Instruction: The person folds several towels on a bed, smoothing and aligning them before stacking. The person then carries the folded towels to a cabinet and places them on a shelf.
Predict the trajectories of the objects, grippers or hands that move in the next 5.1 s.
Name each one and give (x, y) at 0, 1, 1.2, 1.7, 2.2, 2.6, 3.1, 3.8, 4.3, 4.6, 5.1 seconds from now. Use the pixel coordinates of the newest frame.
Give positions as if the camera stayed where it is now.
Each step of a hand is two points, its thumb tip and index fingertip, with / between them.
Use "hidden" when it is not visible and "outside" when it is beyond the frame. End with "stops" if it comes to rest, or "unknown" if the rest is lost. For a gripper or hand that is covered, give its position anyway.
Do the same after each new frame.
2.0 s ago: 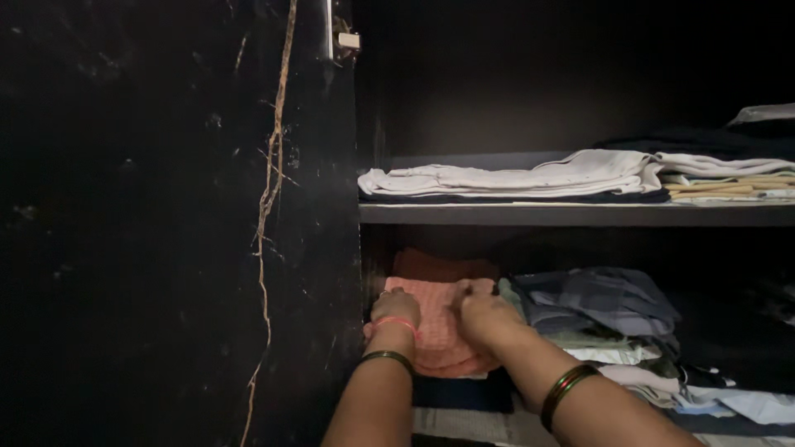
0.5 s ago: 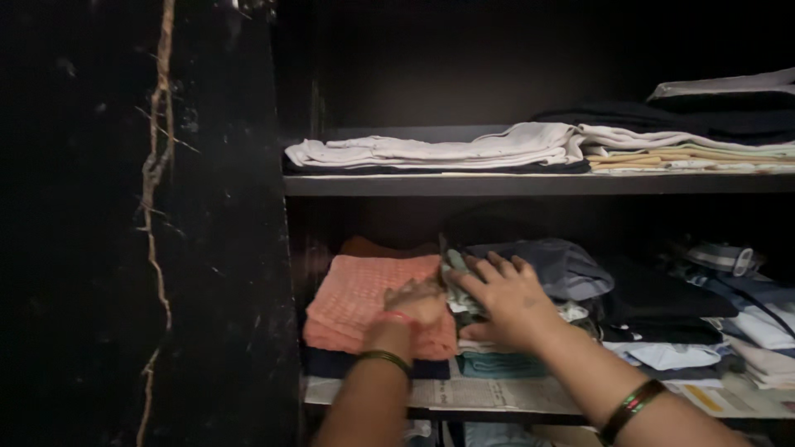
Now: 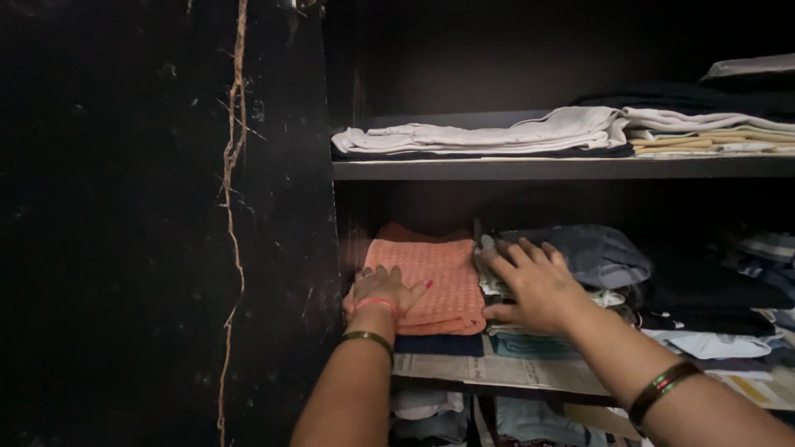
orange folded towel: (425, 281) (409, 266) (409, 266) (409, 266) (409, 266) (409, 266) hidden hidden hidden hidden hidden
left hand: (427, 282)/(395, 272) (461, 301)/(464, 293) (467, 294)/(469, 281) (461, 128)/(461, 129) unknown
right hand: (491, 315)/(484, 251) (463, 299)/(456, 280) (473, 294)/(460, 273) (460, 165)/(430, 140) unknown

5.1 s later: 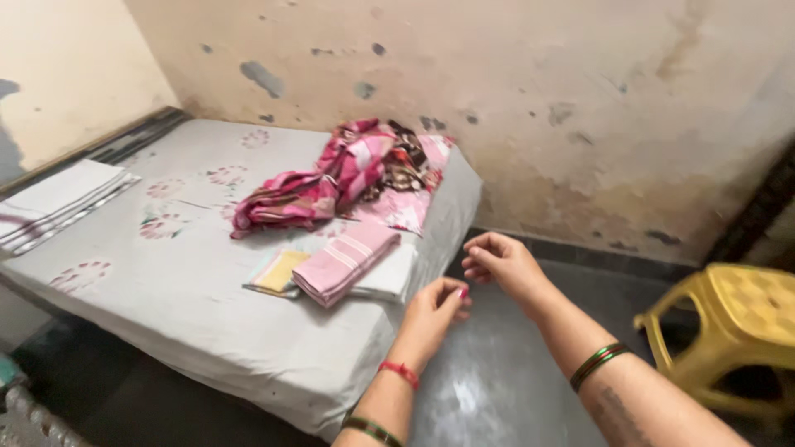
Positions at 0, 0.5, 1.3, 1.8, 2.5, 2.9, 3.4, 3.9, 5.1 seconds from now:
pink towel with white stripes: (347, 261) (347, 261) (347, 252) (341, 241) (353, 239) (372, 259) (388, 245) (561, 274) hidden
left hand: (460, 288)/(466, 286) (348, 263)/(354, 264) (323, 286)/(324, 296) (323, 271)/(327, 276) (313, 266)/(339, 271) (353, 262)/(359, 265) (369, 247)/(372, 240) (522, 254)/(528, 228) unknown
right hand: (475, 250)/(469, 250) (414, 226)/(411, 232) (359, 253)/(364, 258) (350, 247)/(365, 270) (374, 239)/(368, 248) (386, 245)/(386, 260) (404, 242)/(406, 241) (583, 277)/(593, 270) unknown

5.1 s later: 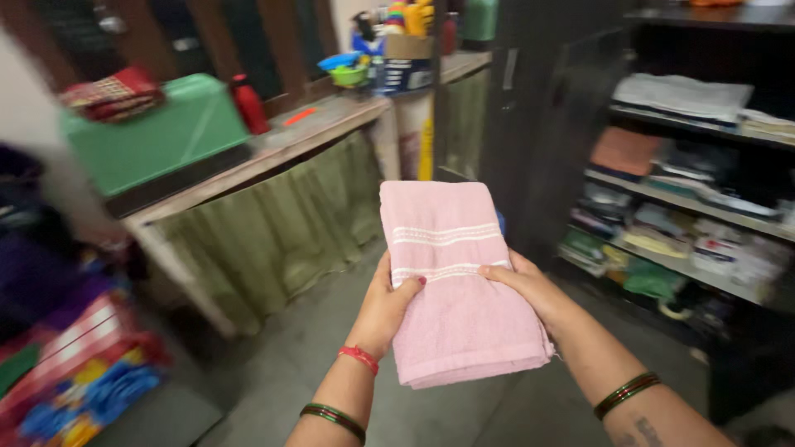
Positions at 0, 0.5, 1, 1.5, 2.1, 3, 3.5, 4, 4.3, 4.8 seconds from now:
pink towel with white stripes: (460, 279) (651, 218) (709, 174) (708, 143) (729, 162) (654, 190) (641, 180) (636, 148) (629, 154) (632, 138)
left hand: (421, 279)/(406, 244) (612, 213)/(598, 185) (672, 173)/(664, 155) (674, 145)/(671, 135) (701, 173)/(687, 159) (636, 192)/(632, 176) (616, 181)/(625, 184) (621, 146)/(604, 128) (615, 149)/(616, 131) (624, 122)/(616, 116)
right hand: (483, 270)/(477, 250) (680, 218)/(671, 212) (739, 173)/(731, 173) (732, 138)/(728, 140) (745, 164)/(740, 160) (668, 193)/(676, 183) (655, 176)/(652, 170) (649, 142)/(646, 140) (635, 159)/(655, 140) (637, 140)/(648, 131)

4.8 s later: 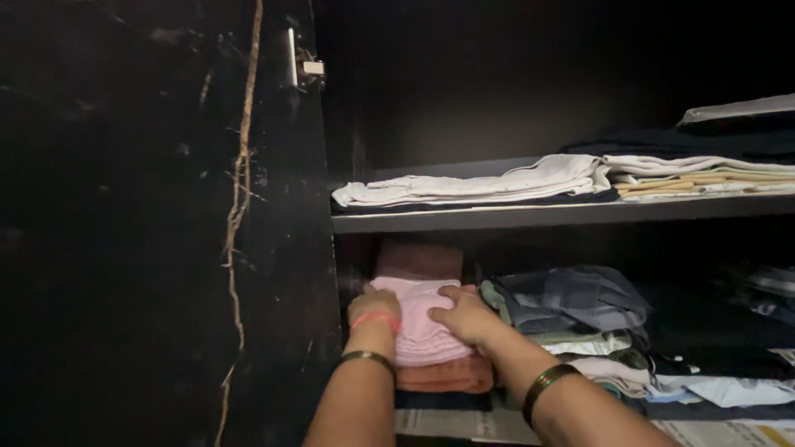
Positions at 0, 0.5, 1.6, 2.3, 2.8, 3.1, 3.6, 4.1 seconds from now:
left hand: (390, 282)/(371, 275) (384, 291)/(392, 289) (409, 293)/(391, 282) (431, 286)/(416, 278) (435, 308)/(413, 288) (429, 306)/(406, 290) (465, 320)/(459, 316) (456, 327)/(457, 309)
right hand: (429, 311)/(440, 287) (445, 325)/(444, 302) (442, 285)/(447, 288) (451, 302)/(454, 277) (435, 298)/(428, 280) (427, 360)/(427, 325) (488, 333)/(479, 320) (468, 315)/(456, 297)

